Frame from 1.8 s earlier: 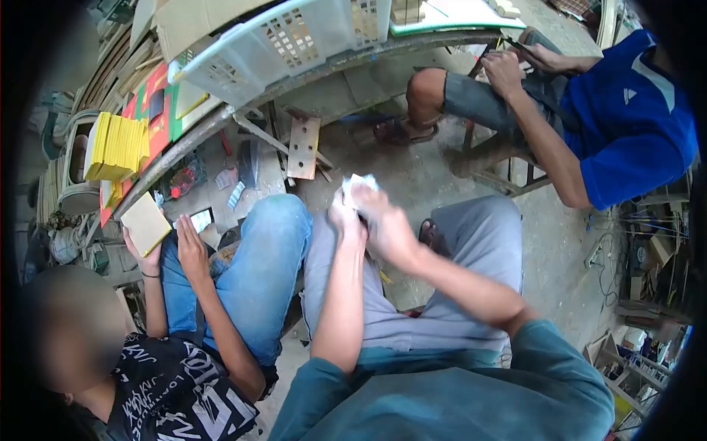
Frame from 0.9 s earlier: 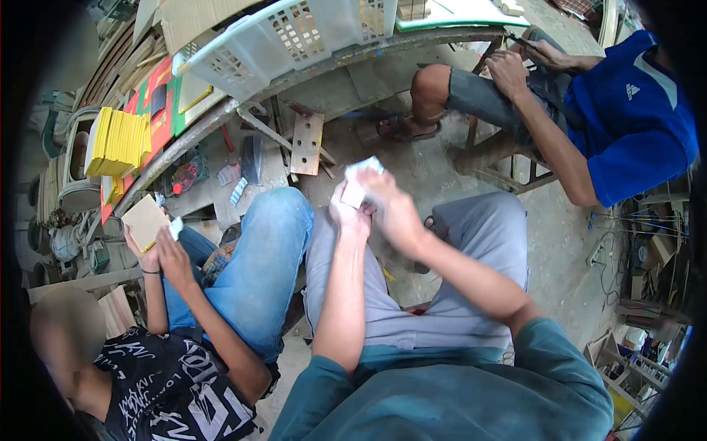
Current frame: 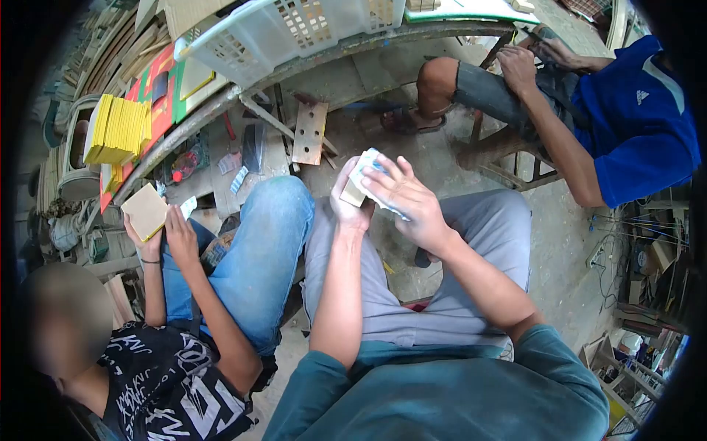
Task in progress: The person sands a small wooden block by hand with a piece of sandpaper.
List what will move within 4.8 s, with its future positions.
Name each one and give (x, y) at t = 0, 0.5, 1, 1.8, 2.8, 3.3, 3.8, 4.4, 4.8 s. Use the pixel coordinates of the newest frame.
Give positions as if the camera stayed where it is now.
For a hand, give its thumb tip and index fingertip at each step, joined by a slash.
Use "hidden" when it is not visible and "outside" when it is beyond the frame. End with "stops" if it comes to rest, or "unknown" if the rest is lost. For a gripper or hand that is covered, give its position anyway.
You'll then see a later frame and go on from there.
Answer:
small pale wooden block: (355, 191) (364, 183) (362, 232) (393, 314) (378, 281) (382, 290) (389, 312) (400, 300) (379, 189)
piece of sandpaper: (372, 176) (383, 153) (471, 149) (484, 253) (481, 261) stops
left hand: (342, 164)/(359, 157) (350, 175)/(367, 170) (386, 272)/(355, 194) (416, 325)/(406, 263) (387, 285)/(381, 252) (387, 296)/(375, 261) (408, 301)/(400, 291) (395, 283)/(402, 273) (379, 178)/(380, 168)
right hand: (397, 200)/(369, 176) (394, 184)/(374, 164) (486, 178)/(480, 150) (498, 249)/(492, 239) (384, 285)/(381, 257) (397, 263)/(390, 255) (413, 292)/(409, 287) (439, 270)/(435, 257) (438, 206)/(436, 195)

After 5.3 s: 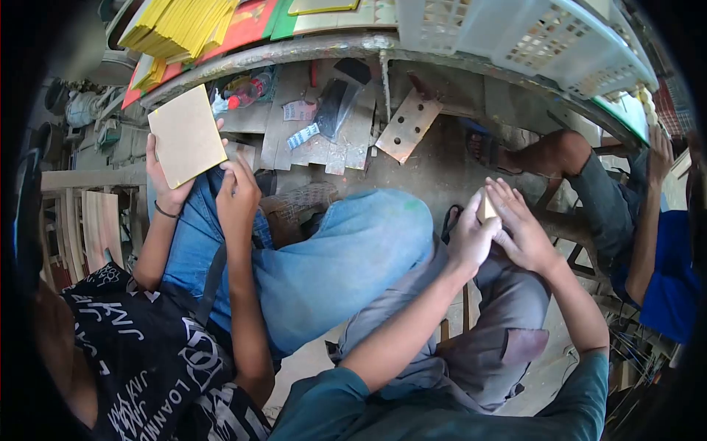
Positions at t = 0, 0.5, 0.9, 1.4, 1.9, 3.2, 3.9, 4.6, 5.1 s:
small pale wooden block: (486, 207) (486, 205) (481, 222) (487, 215) (483, 221) (482, 190) (489, 218) outside outside
left hand: (495, 220)/(488, 190) (507, 210)/(490, 189) (483, 204)/(484, 197) (493, 207)/(489, 196) (482, 196)/(484, 199) (490, 200)/(478, 163) (494, 224)/(488, 180) outside/(580, 426) outside
right hand: (488, 237)/(490, 189) (499, 222)/(493, 196) (505, 213)/(498, 201) (498, 187)/(500, 192) (523, 100)/(539, 106) (484, 114)/(483, 104) (484, 126)/(490, 120) outside/(598, 431) outside

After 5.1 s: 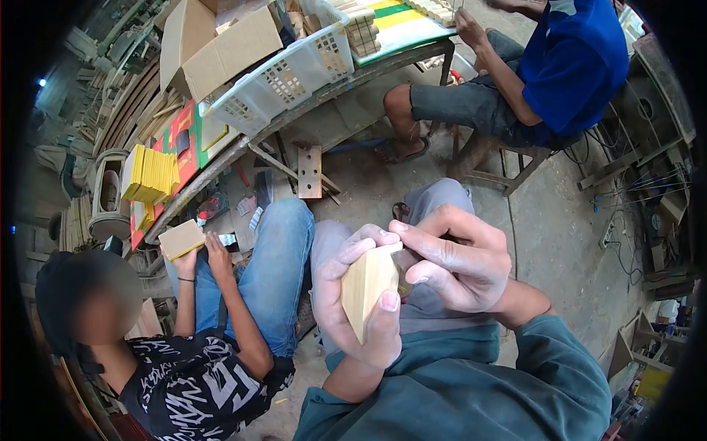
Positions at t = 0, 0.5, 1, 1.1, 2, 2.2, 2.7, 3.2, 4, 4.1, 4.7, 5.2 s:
small pale wooden block: (369, 289) (376, 306) (376, 302) (377, 303) (372, 306) (370, 304) (372, 302) (367, 303) (366, 302) (366, 303) (363, 304) (358, 302)
thin metal blade: (407, 259) (412, 273) (410, 271) (412, 273) (404, 271) (401, 271) (401, 270) (395, 268) (396, 271) (396, 275) (393, 273) (386, 272)
left hand: (391, 297)/(358, 239) (401, 324)/(370, 254) (401, 323)/(370, 254) (401, 321)/(369, 252) (392, 319)/(359, 252) (391, 313)/(355, 249) (393, 312)/(357, 250) (388, 313)/(354, 249) (383, 312)/(352, 250) unknown
right hand: (405, 284)/(396, 227) (411, 298)/(404, 245) (411, 295)/(404, 247) (411, 297)/(405, 250) (402, 294)/(393, 248) (401, 291)/(394, 247) (402, 289)/(393, 248) (395, 289)/(385, 244) (399, 289)/(390, 247) (397, 290)/(386, 252) (396, 285)/(384, 252) (390, 285)/(379, 250)

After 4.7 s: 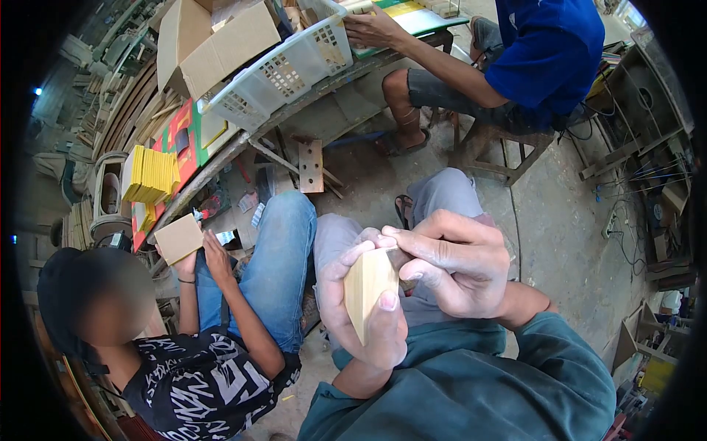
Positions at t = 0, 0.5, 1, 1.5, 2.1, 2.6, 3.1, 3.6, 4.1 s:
small pale wooden block: (370, 291) (365, 290) (366, 294) (366, 292) (366, 292) (364, 297) (364, 298) (361, 299) (358, 299)
thin metal blade: (400, 258) (394, 257) (396, 263) (394, 261) (393, 260) (391, 264) (388, 264) stops
left hand: (387, 302)/(355, 238) (381, 301)/(350, 237) (382, 309)/(349, 241) (380, 306)/(352, 239) (381, 303)/(352, 240) (383, 306)/(350, 245) (382, 309)/(347, 248) (379, 309)/(347, 250) (375, 311)/(342, 249)
right hand: (404, 271)/(391, 237) (397, 271)/(385, 234) (399, 281)/(387, 241) (398, 273)/(387, 237) (397, 277)/(385, 238) (395, 277)/(381, 240) (392, 277)/(378, 240) stops

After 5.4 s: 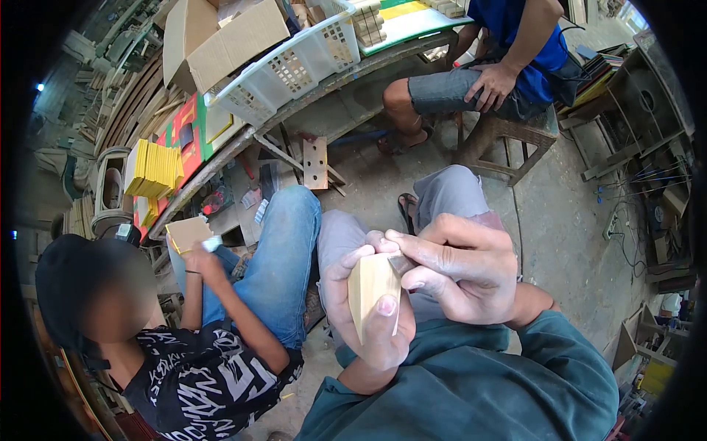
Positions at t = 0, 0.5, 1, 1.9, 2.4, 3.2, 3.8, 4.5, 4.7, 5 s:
small pale wooden block: (373, 294) (377, 286) (400, 284) (399, 266) (410, 267) (425, 242) (404, 239) (417, 241) (419, 239) (423, 243)
thin metal blade: (402, 263) (459, 236) (467, 203) (449, 225) (451, 234) hidden hidden hidden hidden hidden
left hand: (387, 310)/(358, 243) (389, 298)/(356, 231) (408, 296)/(385, 231) (421, 274)/(406, 220) (389, 264)/(404, 217) (430, 284)/(408, 192) (412, 281)/(375, 218) (430, 311)/(398, 221) (427, 317)/(400, 219) (432, 317)/(400, 223)
right hand: (407, 279)/(395, 239) (435, 284)/(414, 206) (431, 237)/(420, 200) (437, 234)/(436, 209) (434, 239)/(437, 223) (450, 243)/(432, 202) (440, 276)/(436, 264) (438, 282)/(444, 265) (438, 284)/(444, 267) (437, 290)/(447, 275)

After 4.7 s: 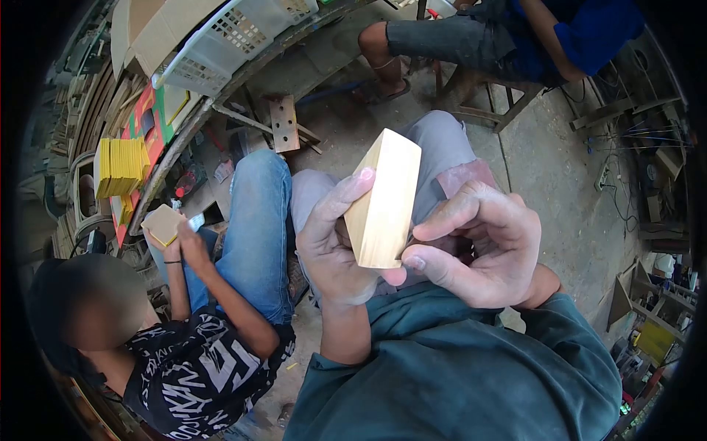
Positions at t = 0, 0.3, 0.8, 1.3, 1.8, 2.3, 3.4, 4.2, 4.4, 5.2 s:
small pale wooden block: (383, 200) (387, 205) (394, 211) (391, 211) (394, 214) (397, 216) (400, 216) (400, 223) (398, 224) (394, 225)
left hand: (402, 301)/(356, 175) (407, 303)/(356, 181) (409, 306)/(365, 186) (407, 309)/(364, 196) (410, 305)/(357, 194) (410, 301)/(367, 197) (408, 311)/(365, 197) (405, 327)/(363, 201) (401, 328)/(361, 200) (410, 318)/(368, 209)
right hand: (413, 258)/(420, 235) (412, 267)/(424, 246) (420, 272)/(428, 248) (415, 277)/(430, 256) (417, 277)/(427, 256) (419, 279)/(431, 260) (421, 280)/(432, 261) (417, 286)/(431, 265) stops

